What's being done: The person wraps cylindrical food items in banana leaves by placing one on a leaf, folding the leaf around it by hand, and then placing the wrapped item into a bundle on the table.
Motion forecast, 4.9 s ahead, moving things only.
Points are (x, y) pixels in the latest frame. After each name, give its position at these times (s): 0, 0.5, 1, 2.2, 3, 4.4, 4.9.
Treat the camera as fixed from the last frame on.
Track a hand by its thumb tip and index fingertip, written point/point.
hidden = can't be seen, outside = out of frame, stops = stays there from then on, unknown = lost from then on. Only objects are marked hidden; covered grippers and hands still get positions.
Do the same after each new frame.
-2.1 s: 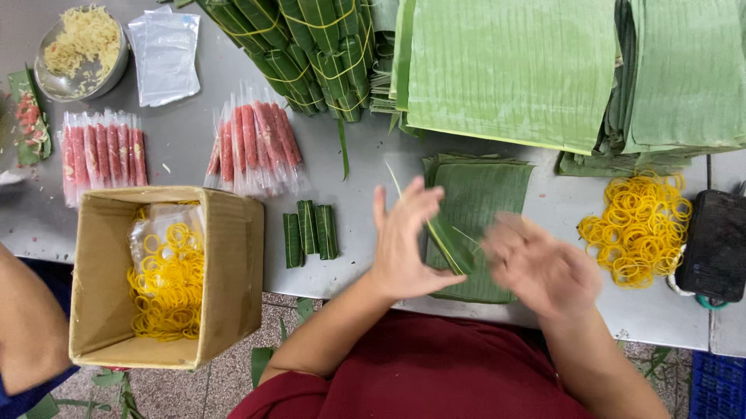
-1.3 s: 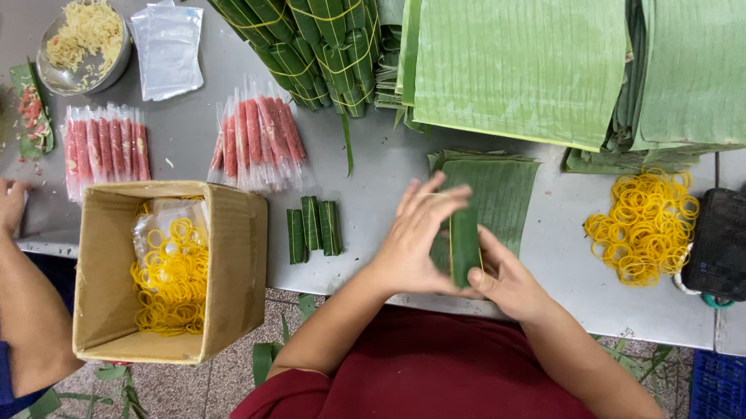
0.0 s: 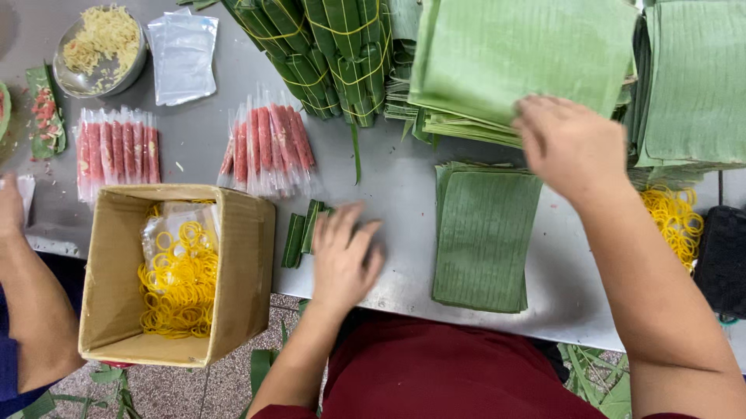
large light green banana leaf: (522, 61) (534, 100) (675, 142) (560, 81) stops
torn banana leaf piece: hidden hidden (331, 162) (471, 246) (481, 283) (484, 227) (493, 224)
pink sausage in plastic sleeve: hidden hidden hidden hidden hidden (321, 137) (454, 233)
left hand: (374, 248)/(374, 224) (458, 180)/(461, 150) (341, 155)/(342, 146) (453, 274)/(480, 254) (480, 289)/(464, 284) (344, 152)/(324, 139) (455, 244)/(460, 224)
right hand: (526, 120)/(528, 105) (603, 189)/(605, 160) (678, 164)/(678, 142) (485, 214)/(469, 186) (491, 262)/(495, 253) (487, 269)/(473, 250) (489, 268)/(487, 237)

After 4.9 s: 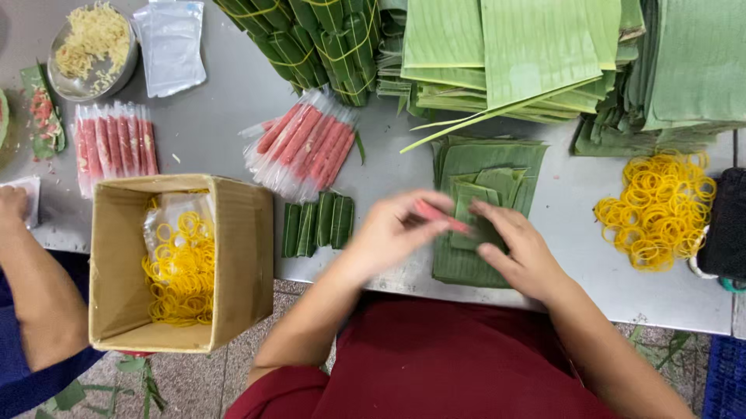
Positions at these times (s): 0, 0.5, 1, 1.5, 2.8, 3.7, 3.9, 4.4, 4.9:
torn banana leaf piece: (484, 206) (484, 205) (490, 202) (491, 185) hidden hidden hidden hidden hidden
pink sausage in plastic sleeve: (441, 216) (472, 231) hidden hidden hidden hidden hidden hidden hidden
banana leaf wrapped roll: hidden hidden hidden hidden (489, 235) (489, 236) (485, 241) (487, 235) (484, 213)
left hand: (442, 228)/(447, 207) (450, 228)/(439, 230) (478, 218)/(478, 208) (473, 202)/(471, 188) (480, 247)/(478, 231) (479, 242)/(475, 229) (470, 250)/(473, 232) (484, 241)/(485, 227) (478, 219)/(478, 205)
right hand: (481, 251)/(478, 219) (498, 231)/(514, 236) (499, 226)/(498, 214) (491, 214)/(487, 192) (493, 256)/(497, 233) (493, 249)/(492, 226) (490, 257)/(491, 232) (494, 254)/(492, 227) (500, 233)/(491, 209)

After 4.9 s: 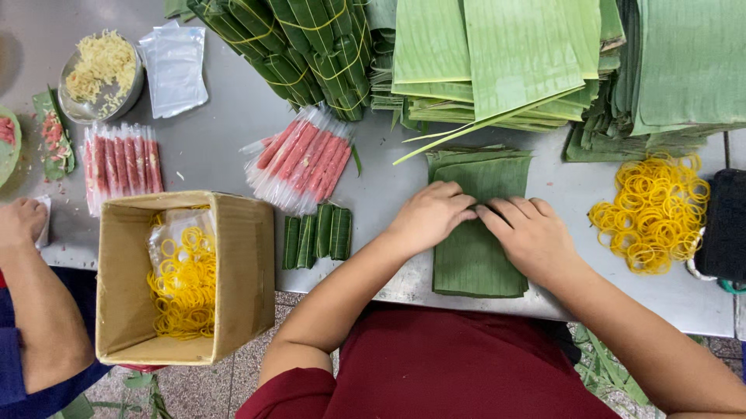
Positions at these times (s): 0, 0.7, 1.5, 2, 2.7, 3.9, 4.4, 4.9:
banana leaf wrapped roll: (479, 209) (474, 176) (481, 242) (472, 241) (486, 272) (516, 257) (504, 248) (506, 246)
yellow rubber band: hidden hidden hidden hidden hidden hidden (677, 197) (571, 222)
left hand: (473, 216)/(473, 202) (467, 188)/(467, 162) (471, 263)/(472, 198) (472, 276)/(478, 204) (480, 280)/(519, 260) (509, 305)/(510, 226) (495, 299)/(504, 212) (499, 295)/(507, 213)
right hand: (495, 229)/(485, 206) (482, 191)/(482, 163) (483, 295)/(486, 223) (480, 282)/(469, 231) (472, 291)/(475, 266) (560, 232)/(535, 224) (679, 210)/(682, 210) (581, 230)/(577, 221)

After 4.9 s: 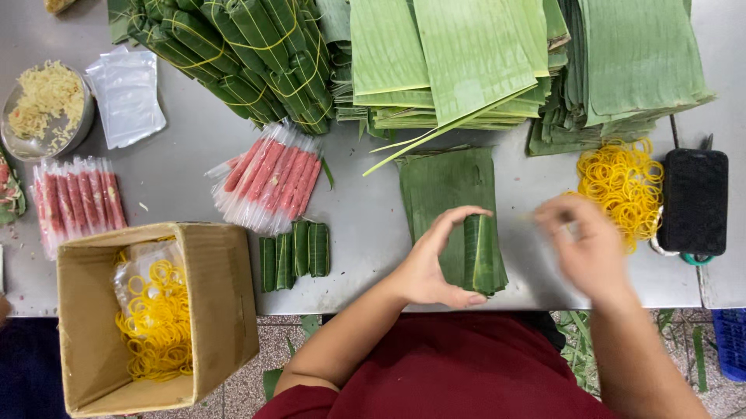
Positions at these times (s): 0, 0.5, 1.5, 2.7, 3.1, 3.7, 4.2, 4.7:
large light green banana leaf: (476, 56) (476, 56) (476, 56) (472, 61) (427, 116) (297, 198) (432, 210) (452, 198)
banana leaf wrapped roll: (479, 254) (435, 232) (449, 256) (275, 261) stops
yellow rubber band: (541, 218) (445, 242) (453, 257) hidden hidden hidden hidden hidden
left hand: (480, 299)/(478, 217) (447, 269)/(422, 185) (467, 302)/(429, 212) (278, 297)/(280, 251) (369, 264)/(365, 208) (241, 184)/(292, 166) (428, 232)/(432, 218) (419, 207)/(427, 190)
right hand: (551, 224)/(546, 216) (472, 275)/(464, 271) (473, 290)/(439, 262) (448, 131)/(438, 103) (539, 135)/(543, 123) (585, 199)/(564, 203) (484, 247)/(476, 207) (503, 228)/(479, 216)

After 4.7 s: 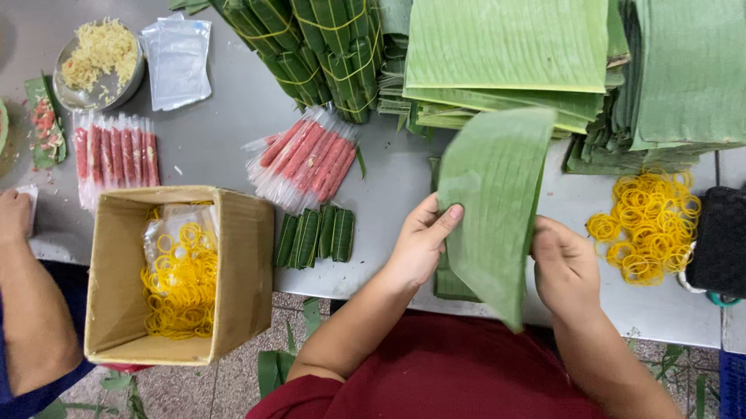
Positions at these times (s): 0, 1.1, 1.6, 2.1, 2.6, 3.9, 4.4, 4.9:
large light green banana leaf: (495, 204) (510, 259) (470, 280) (493, 215) (483, 219) (483, 212) (481, 198) (477, 227)
left hand: (458, 208)/(467, 194) (490, 253)/(510, 235) (480, 266)/(489, 256) (379, 182)/(375, 181) (371, 170)/(366, 157) (481, 234)/(484, 217) (479, 219)/(473, 206) (470, 270)/(475, 261)
right hand: (543, 241)/(517, 227) (539, 234)/(533, 214) (484, 264)/(496, 243) (504, 241)/(493, 218) (467, 263)/(468, 230) (495, 240)/(496, 226) (494, 226)/(488, 208) (500, 269)/(491, 246)

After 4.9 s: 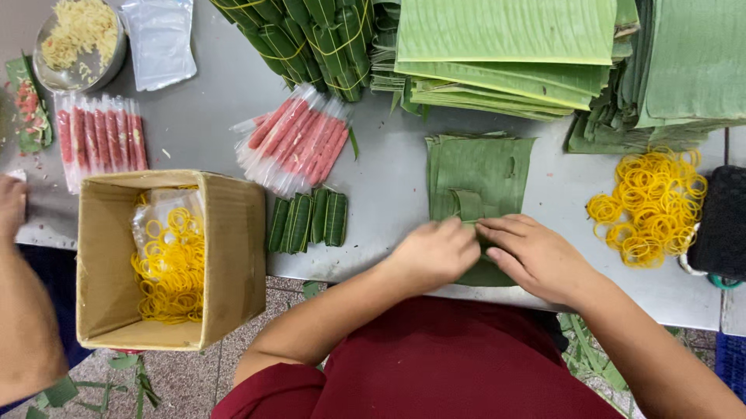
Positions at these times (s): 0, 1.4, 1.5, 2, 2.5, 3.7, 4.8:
banana leaf wrapped roll: hidden (474, 199) (473, 190) (475, 191) (462, 229) (490, 276) (511, 256)
left hand: (463, 259)/(467, 250) (469, 210)/(471, 193) (468, 199)/(470, 179) (478, 196)/(475, 164) (479, 233)/(472, 201) (477, 274)/(506, 273) (503, 297)/(512, 210)
right hand: (493, 258)/(484, 234) (483, 209)/(488, 194) (481, 203)/(482, 188) (502, 193)/(503, 159) (467, 274)/(461, 230) (480, 279)/(482, 253) (667, 192)/(677, 192)

